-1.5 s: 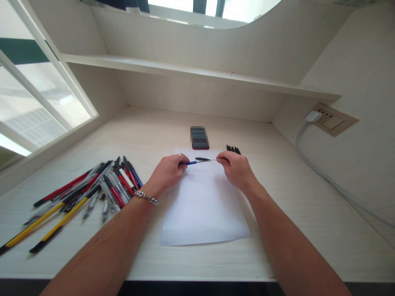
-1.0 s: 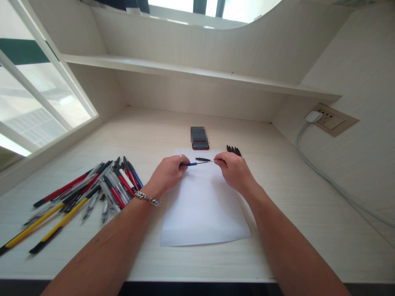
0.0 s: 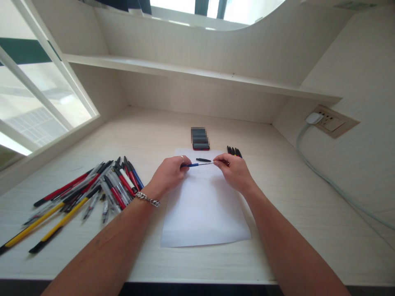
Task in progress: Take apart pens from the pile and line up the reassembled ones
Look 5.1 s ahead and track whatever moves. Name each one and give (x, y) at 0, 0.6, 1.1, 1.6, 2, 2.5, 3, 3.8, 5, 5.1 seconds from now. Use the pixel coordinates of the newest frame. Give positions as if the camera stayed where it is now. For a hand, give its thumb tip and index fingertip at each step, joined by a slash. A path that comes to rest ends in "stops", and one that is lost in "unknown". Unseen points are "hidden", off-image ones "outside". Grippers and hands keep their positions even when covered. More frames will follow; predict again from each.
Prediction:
blue pen: (190, 165) (189, 164) (188, 164) (187, 163) (187, 164) (188, 164) (192, 167) (197, 166) stops
black grip section of blue pen: (203, 160) (203, 160) (203, 162) (213, 161) (217, 161) (214, 163) (209, 165) stops
right hand: (216, 162)/(213, 163) (214, 158)/(211, 159) (209, 162)/(208, 163) (219, 162)/(217, 163) (224, 162)/(221, 162) (223, 163)/(218, 163) (218, 164)/(214, 165) (215, 165)/(212, 166) (211, 168)/(209, 165) (211, 168)/(209, 168)

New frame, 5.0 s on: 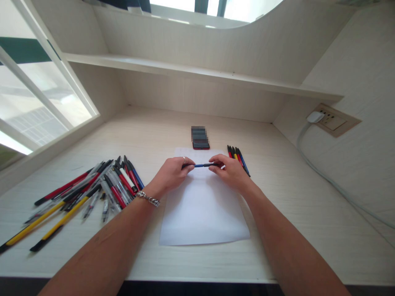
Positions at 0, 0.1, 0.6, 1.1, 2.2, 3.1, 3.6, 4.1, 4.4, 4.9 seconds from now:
blue pen: (199, 165) (200, 166) (200, 166) (201, 166) (200, 167) (202, 166) (205, 166) (214, 163) (236, 160) (241, 159)
black grip section of blue pen: (211, 164) (211, 165) (211, 165) (211, 166) hidden hidden hidden hidden (230, 175) (229, 172)
right hand: (211, 167)/(209, 164) (211, 167)/(209, 167) (210, 168)/(209, 167) (209, 169)/(208, 169) (210, 168)/(209, 175) (210, 167)/(207, 169) (210, 168)/(209, 170) (205, 166)/(212, 169) (245, 137)/(237, 157) (256, 137)/(247, 154)

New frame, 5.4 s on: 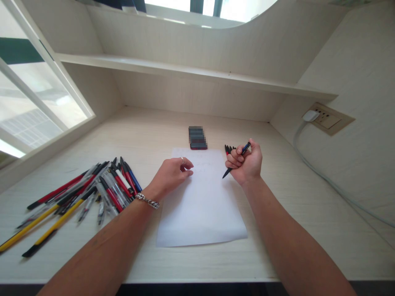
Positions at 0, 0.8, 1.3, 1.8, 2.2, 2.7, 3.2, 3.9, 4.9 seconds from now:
blue pen: (238, 159) (238, 159) (231, 152) (223, 151) (222, 151) (222, 152) (231, 157) (231, 157) (208, 153)
black grip section of blue pen: (226, 173) (227, 173) (215, 155) (212, 153) (211, 154) (211, 155) (219, 168) (220, 173) (193, 153)
left hand: (191, 171)/(193, 169) (189, 173)/(191, 170) (191, 173)/(192, 170) (190, 173)/(192, 171) (191, 173)/(192, 170) (190, 173)/(192, 170) (191, 173)/(192, 171) (191, 173)/(192, 170) (190, 154)/(190, 156)
right hand: (249, 138)/(243, 153) (253, 136)/(242, 151) (240, 138)/(225, 150) (212, 152)/(212, 153) (212, 154)/(211, 156) (210, 154)/(211, 156) (224, 143)/(223, 147) (247, 137)/(234, 157) (224, 155)/(218, 151)

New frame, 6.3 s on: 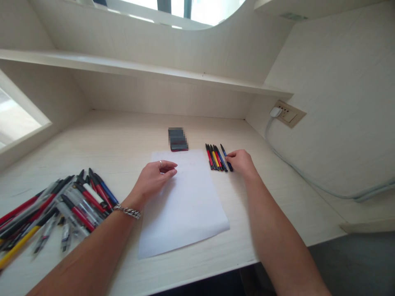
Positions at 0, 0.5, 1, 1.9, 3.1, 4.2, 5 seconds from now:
red pen: (19, 210) (19, 210) (19, 210) (19, 210) outside (179, 175) (178, 179)
black grip section of red pen: hidden hidden hidden hidden (19, 188) (179, 165) (178, 164)
left hand: (177, 170)/(178, 167) (178, 171)/(179, 169) (178, 172)/(179, 169) (150, 166)/(153, 169) outside (180, 174)/(179, 174) (171, 173)/(171, 176)
right hand: (226, 158)/(225, 158) (225, 158)/(223, 159) (224, 158)/(224, 158) (184, 175)/(182, 178) (182, 176)/(181, 178) (190, 168)/(188, 171) (188, 169)/(186, 172)

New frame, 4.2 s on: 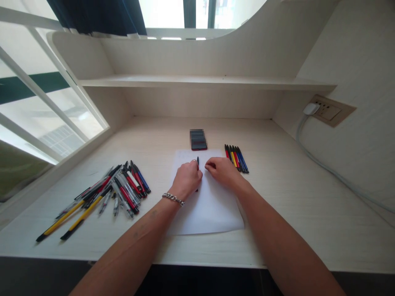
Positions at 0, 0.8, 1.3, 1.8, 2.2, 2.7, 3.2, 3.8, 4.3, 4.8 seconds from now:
red pen: (197, 171) (196, 174) (196, 173) (196, 165) (192, 163) (191, 164) (190, 162) (191, 166) stops
left hand: (198, 171)/(198, 171) (190, 168)/(191, 171) (203, 170)/(194, 172) (194, 166)/(191, 168) (191, 165)/(192, 162) (190, 165)/(190, 166) (187, 165)/(189, 164) (189, 166)/(189, 166) stops
right hand: (208, 166)/(205, 168) (206, 166)/(204, 169) (207, 166)/(204, 169) (210, 155)/(208, 155) (203, 160)/(206, 172) (200, 162)/(202, 169) (199, 160)/(199, 158) (201, 164)/(201, 167) (202, 161)/(203, 167) (201, 168)/(202, 166)

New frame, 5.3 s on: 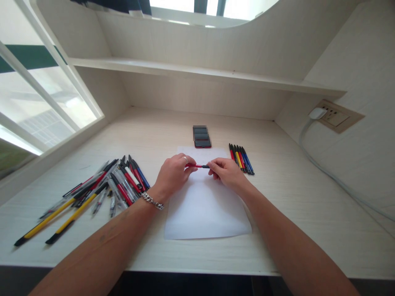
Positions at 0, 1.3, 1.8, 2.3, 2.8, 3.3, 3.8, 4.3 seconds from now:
red pen: (197, 166) (198, 167) (198, 167) (196, 166) (195, 166) (192, 163) (188, 161) (187, 162)
black grip section of red pen: (206, 166) (208, 166) (206, 167) (209, 166) (208, 165) (211, 163) (216, 158) (204, 157)
left hand: (196, 167)/(195, 166) (197, 167)/(195, 169) (196, 168)/(195, 169) (192, 169)/(200, 166) (196, 167)/(197, 168) (192, 165)/(194, 167) (188, 161)/(191, 163) (188, 162)/(190, 164)
right hand: (209, 163)/(208, 171) (208, 169)/(207, 166) (208, 167)/(206, 167) (208, 170)/(206, 167) (210, 168)/(207, 165) (213, 165)/(209, 161) (217, 161)/(216, 158) (205, 157)/(204, 156)

